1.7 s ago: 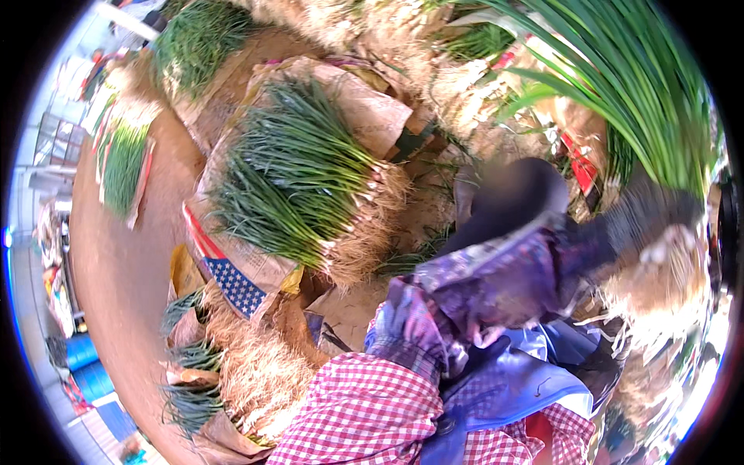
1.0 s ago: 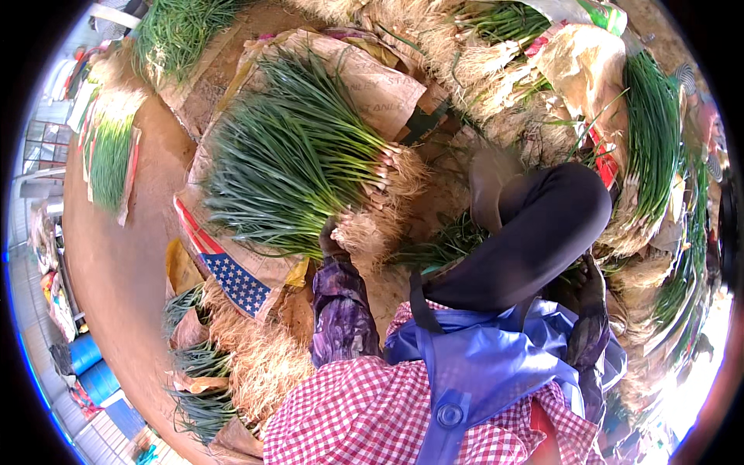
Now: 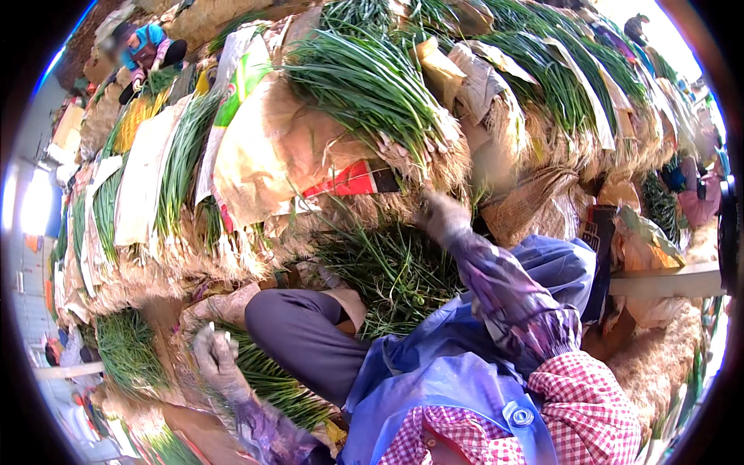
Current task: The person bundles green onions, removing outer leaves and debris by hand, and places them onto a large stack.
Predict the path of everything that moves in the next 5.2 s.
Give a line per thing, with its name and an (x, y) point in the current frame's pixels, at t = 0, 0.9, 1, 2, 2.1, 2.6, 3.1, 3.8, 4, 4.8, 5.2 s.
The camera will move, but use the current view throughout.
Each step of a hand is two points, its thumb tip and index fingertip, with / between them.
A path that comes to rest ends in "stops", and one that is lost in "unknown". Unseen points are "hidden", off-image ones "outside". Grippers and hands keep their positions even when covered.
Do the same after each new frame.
bunch of green onions: hidden (369, 195) (376, 196) (320, 222) (335, 196) (322, 201) (361, 192) (365, 192) (358, 203) (353, 220) (346, 223)
left hand: (218, 337)/(213, 330) (373, 246)/(384, 260) (377, 251)/(390, 271) (390, 232)/(393, 220) (400, 215)/(398, 206) (354, 229)/(370, 243) (398, 218)/(410, 224) (403, 219)/(410, 220) (399, 223)/(402, 225) (391, 253)/(389, 254) (363, 263)/(376, 266)
right hand: (416, 216)/(424, 199) (412, 239)/(411, 230) (403, 230)/(394, 228) (425, 141)/(430, 138) (413, 167)/(416, 166) (428, 175)/(436, 163) (396, 189)/(400, 190) (398, 197)/(399, 195) (387, 207)/(397, 203) (380, 227)/(385, 231) (394, 230)/(397, 230)

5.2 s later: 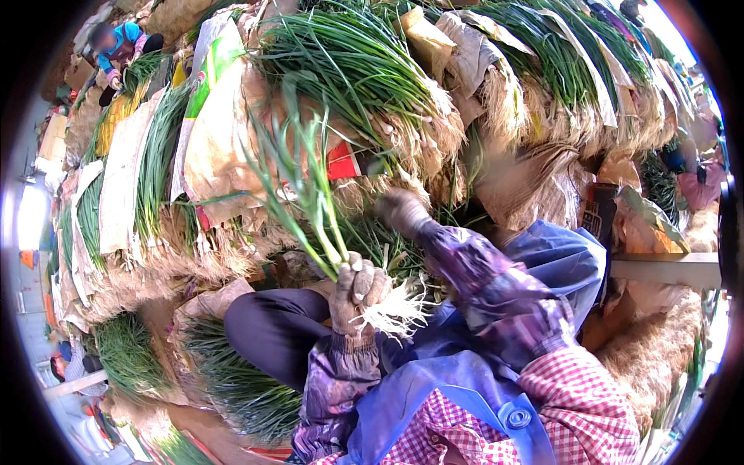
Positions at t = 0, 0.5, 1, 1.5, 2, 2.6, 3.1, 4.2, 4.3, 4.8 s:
bunch of green onions: (316, 221) (328, 198) (311, 211) (311, 189) (320, 206) (335, 201) (344, 212) (331, 147) (336, 143) (283, 165)
left hand: (339, 265)/(354, 267) (372, 225)/(369, 227) (350, 248)/(360, 255) (368, 220)/(368, 213) (383, 237)/(380, 231) (387, 249)/(384, 242) (382, 262)/(379, 253) (387, 169)/(395, 167) (381, 163)/(394, 164) (340, 195)/(350, 190)
right hand: (376, 218)/(379, 217) (381, 226)/(387, 220) (346, 204)/(353, 205) (412, 131)/(418, 128) (357, 202)/(362, 198) (363, 207)/(371, 206) (380, 248)/(371, 239) (408, 135)/(411, 133) (400, 185)/(403, 175) (430, 101)/(429, 89)

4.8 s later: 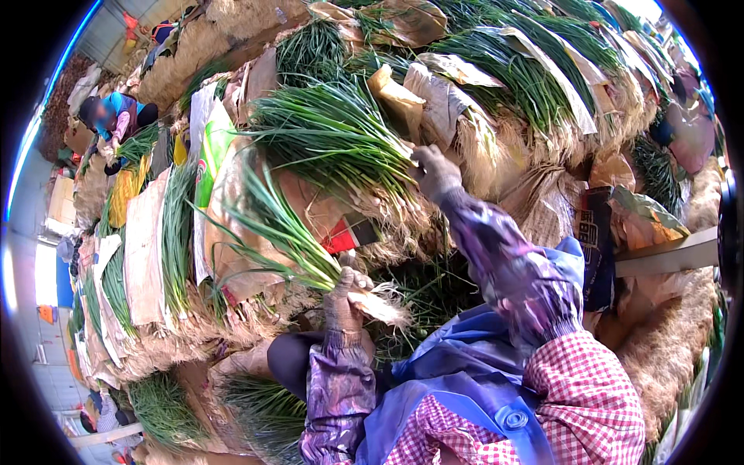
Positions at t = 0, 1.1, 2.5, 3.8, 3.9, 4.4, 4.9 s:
bunch of green onions: (296, 250) (348, 229) (325, 220) (285, 269) (294, 266) (337, 237) (326, 249)
left hand: (347, 271)/(355, 263) (393, 248)/(397, 252) (379, 234)/(384, 234) (343, 320)/(345, 313) (347, 300)/(349, 286) (389, 270)/(386, 269) (368, 298)/(377, 281)
right hand: (416, 166)/(413, 155) (404, 225)/(410, 224) (400, 216)/(405, 214) (408, 280)/(406, 271) (406, 206)/(411, 198) (370, 240)/(372, 236) (409, 262)/(411, 262)

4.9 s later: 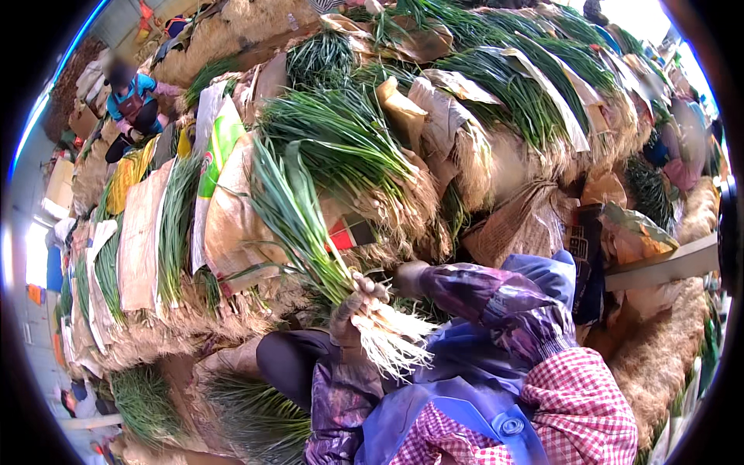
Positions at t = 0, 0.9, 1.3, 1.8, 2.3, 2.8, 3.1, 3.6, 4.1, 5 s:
bunch of green onions: (312, 250) (283, 271) (287, 267) (282, 265) (315, 262) (310, 268) (302, 263) (313, 267) (311, 266) (304, 265)
left hand: (352, 298)/(360, 282) (341, 288)/(343, 281) (339, 289)/(340, 279) (335, 289)/(335, 277) (363, 287)/(363, 282) (352, 301)/(349, 286) (351, 288)/(353, 275) (361, 290)/(358, 284) (352, 291)/(357, 275) (337, 300)/(344, 286)
right hand: (392, 270)/(393, 270) (398, 268)/(402, 264) (389, 209)/(392, 207) (405, 251)/(408, 247) (358, 252)/(361, 241) (406, 265)/(412, 264) (378, 212)/(382, 204) (355, 252)/(362, 251) (401, 205)/(404, 200) (388, 265)/(391, 264)

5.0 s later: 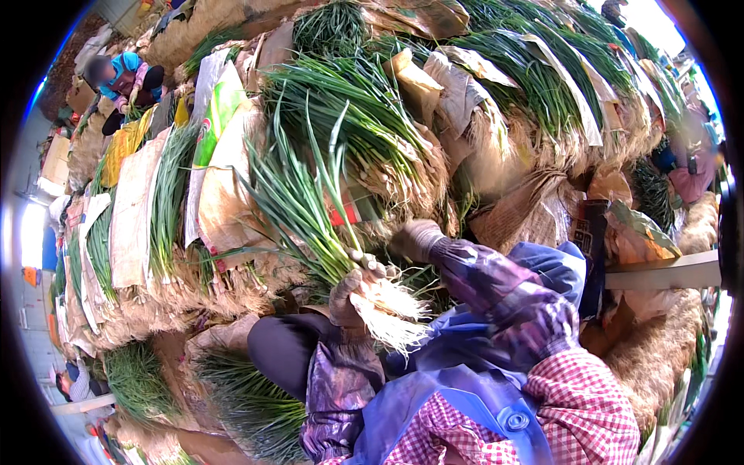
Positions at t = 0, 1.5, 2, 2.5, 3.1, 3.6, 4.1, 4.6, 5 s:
bunch of green onions: (320, 232) (319, 231) (319, 208) (340, 215) (328, 232) (332, 228) (325, 227) (336, 233) (329, 238)
left hand: (353, 274)/(361, 259) (339, 291)/(344, 273) (367, 256)/(378, 250) (375, 248)/(377, 247) (362, 274)/(370, 276) (362, 277)/(373, 274) (370, 266)/(376, 258) (375, 267)/(381, 265) (372, 277)/(373, 269)
right hand: (403, 240)/(407, 239) (385, 219)/(385, 220) (415, 168)/(417, 166) (385, 203)/(384, 208) (364, 198)/(366, 205) (405, 194)/(400, 204) (400, 169)/(403, 165) (366, 243)/(377, 233) (362, 231)/(357, 238)

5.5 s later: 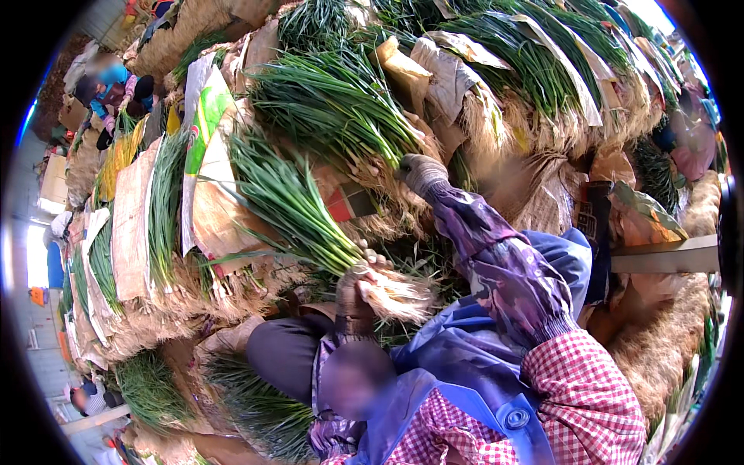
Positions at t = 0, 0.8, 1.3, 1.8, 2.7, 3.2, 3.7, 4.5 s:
bunch of green onions: (316, 230) (309, 242) (282, 229) (331, 236) (317, 235) (325, 242) (340, 243) (154, 285)
left hand: (359, 262)/(369, 251) (352, 295)/(356, 277) (341, 285)/(343, 262) (370, 270)/(372, 266) (356, 268)/(363, 255) (356, 290)/(368, 275) (369, 288)/(383, 275) (305, 304)/(319, 279)
right hand: (395, 177)/(403, 170) (376, 231)/(369, 229) (402, 186)/(408, 183) (394, 283)/(392, 279) (388, 248)/(393, 240) (361, 233)/(362, 230) (396, 198)/(394, 202) (378, 266)/(378, 262)

